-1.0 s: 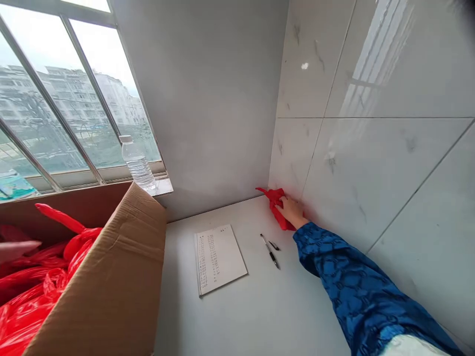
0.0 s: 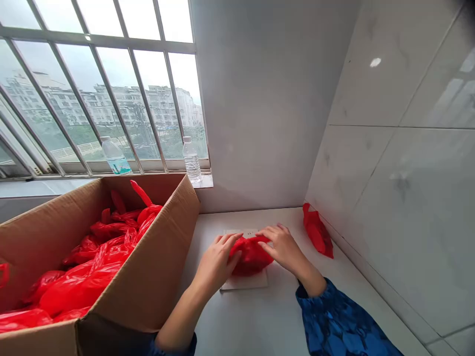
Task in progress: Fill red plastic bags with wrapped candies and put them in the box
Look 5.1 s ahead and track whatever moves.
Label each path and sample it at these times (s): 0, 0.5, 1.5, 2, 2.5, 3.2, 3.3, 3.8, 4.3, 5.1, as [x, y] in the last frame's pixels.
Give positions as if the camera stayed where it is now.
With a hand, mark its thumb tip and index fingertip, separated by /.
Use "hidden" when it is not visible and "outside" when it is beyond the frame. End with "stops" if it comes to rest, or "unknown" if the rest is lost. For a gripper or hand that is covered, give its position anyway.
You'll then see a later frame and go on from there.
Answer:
red plastic bag of candies: [251, 255] [247, 252] [245, 249] [246, 257] [247, 257] [250, 254] [250, 254] [258, 245] [307, 319] [308, 312]
left hand: [238, 249]/[245, 236] [230, 256]/[233, 239] [231, 243]/[235, 240] [240, 245]/[239, 249] [237, 241]/[237, 248] [246, 249]/[252, 245] [243, 247]/[248, 246] [235, 236]/[238, 238] [304, 309]/[294, 296] [309, 317]/[301, 307]
right hand: [260, 240]/[253, 238] [258, 247]/[254, 241] [256, 248]/[254, 249] [249, 247]/[249, 247] [257, 245]/[255, 249] [254, 249]/[255, 250] [256, 246]/[256, 249] [277, 227]/[278, 231] [301, 291]/[290, 274] [301, 293]/[294, 284]

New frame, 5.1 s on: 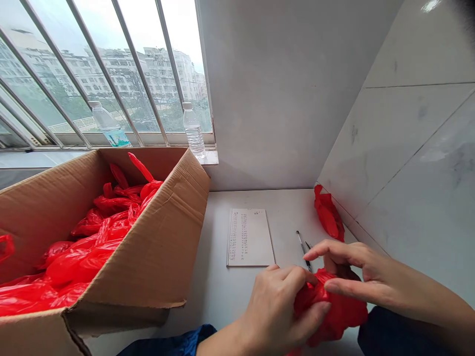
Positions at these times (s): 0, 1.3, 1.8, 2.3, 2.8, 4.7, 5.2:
red plastic bag of candies: [332, 309] [333, 312] [284, 236] [264, 226] [272, 246] [275, 261] [270, 262]
left hand: [323, 305]/[314, 294] [322, 299]/[317, 296] [240, 217]/[240, 221] [256, 223]/[243, 196] [269, 237]/[270, 208] [250, 274]/[244, 211] [252, 273]/[247, 214]
right hand: [319, 283]/[307, 270] [321, 284]/[309, 272] [321, 216]/[317, 204] [292, 241]/[298, 246] unknown

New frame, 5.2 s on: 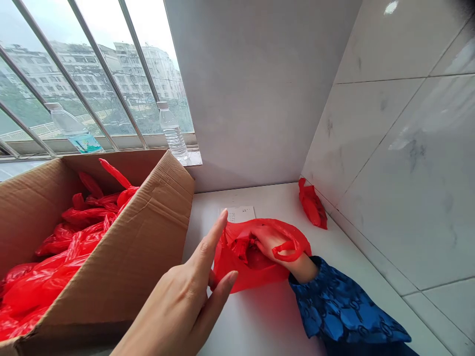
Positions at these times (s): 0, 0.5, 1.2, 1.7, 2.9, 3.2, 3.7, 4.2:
left hand: [232, 273]/[223, 215] [233, 272]/[225, 217] [245, 242]/[234, 258] [246, 242]/[236, 260] [241, 228]/[242, 237] [240, 225]/[238, 238] [244, 230]/[241, 243] [243, 229]/[240, 247]
right hand: [254, 238]/[248, 235] [258, 245]/[256, 237] [255, 241]/[243, 216] [253, 223]/[253, 229] [254, 240]/[257, 246] [255, 239]/[260, 246] [259, 226]/[260, 241] [254, 230]/[254, 243]

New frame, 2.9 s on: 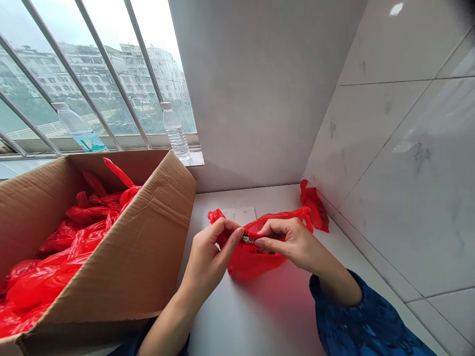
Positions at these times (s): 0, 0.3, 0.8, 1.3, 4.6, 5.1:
red plastic bag of candies: [258, 255] [258, 252] [259, 254] [259, 254] [267, 258] [267, 257]
left hand: [242, 229]/[242, 239] [241, 226]/[239, 239] [245, 231]/[242, 244] [244, 230]/[240, 248] [250, 271]/[251, 224] [249, 269]/[251, 223]
right hand: [255, 241]/[258, 248] [256, 241]/[261, 248] [260, 227]/[261, 243] [255, 232]/[254, 245] unknown

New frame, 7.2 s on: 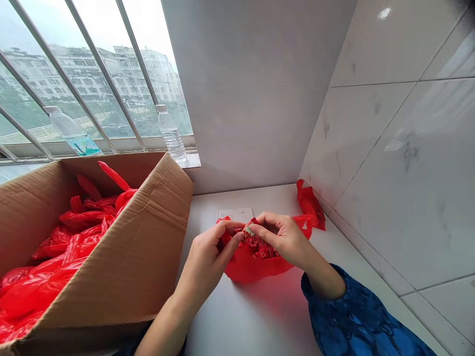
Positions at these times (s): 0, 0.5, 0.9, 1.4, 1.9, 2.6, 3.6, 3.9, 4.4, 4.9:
left hand: [242, 234]/[243, 231] [242, 235]/[236, 247] [243, 237]/[238, 248] [240, 232]/[236, 244] [238, 233]/[238, 244] [235, 228]/[232, 240] [238, 229]/[228, 247] [236, 228]/[228, 248] [242, 230]/[236, 250] [242, 232]/[238, 252]
right hand: [250, 227]/[249, 234] [254, 223]/[245, 235] [253, 225]/[251, 245] [249, 229]/[256, 244] [245, 235]/[246, 239] [247, 236]/[250, 239] [256, 220]/[260, 241] [255, 221]/[260, 241] [256, 218]/[264, 238] [248, 232]/[254, 240]

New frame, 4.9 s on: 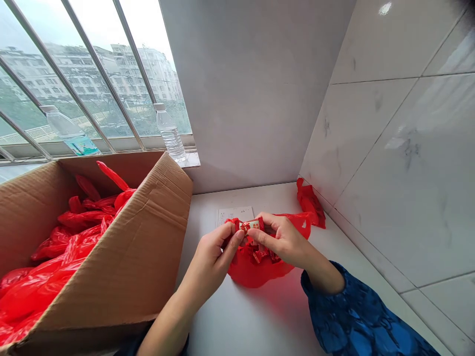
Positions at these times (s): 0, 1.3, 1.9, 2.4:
left hand: [242, 232]/[238, 251] [245, 250]/[251, 253] [242, 235]/[241, 247] [255, 252]/[247, 268]
right hand: [248, 231]/[254, 239] [267, 248]/[270, 246] [257, 223]/[257, 236] [255, 218]/[254, 224]

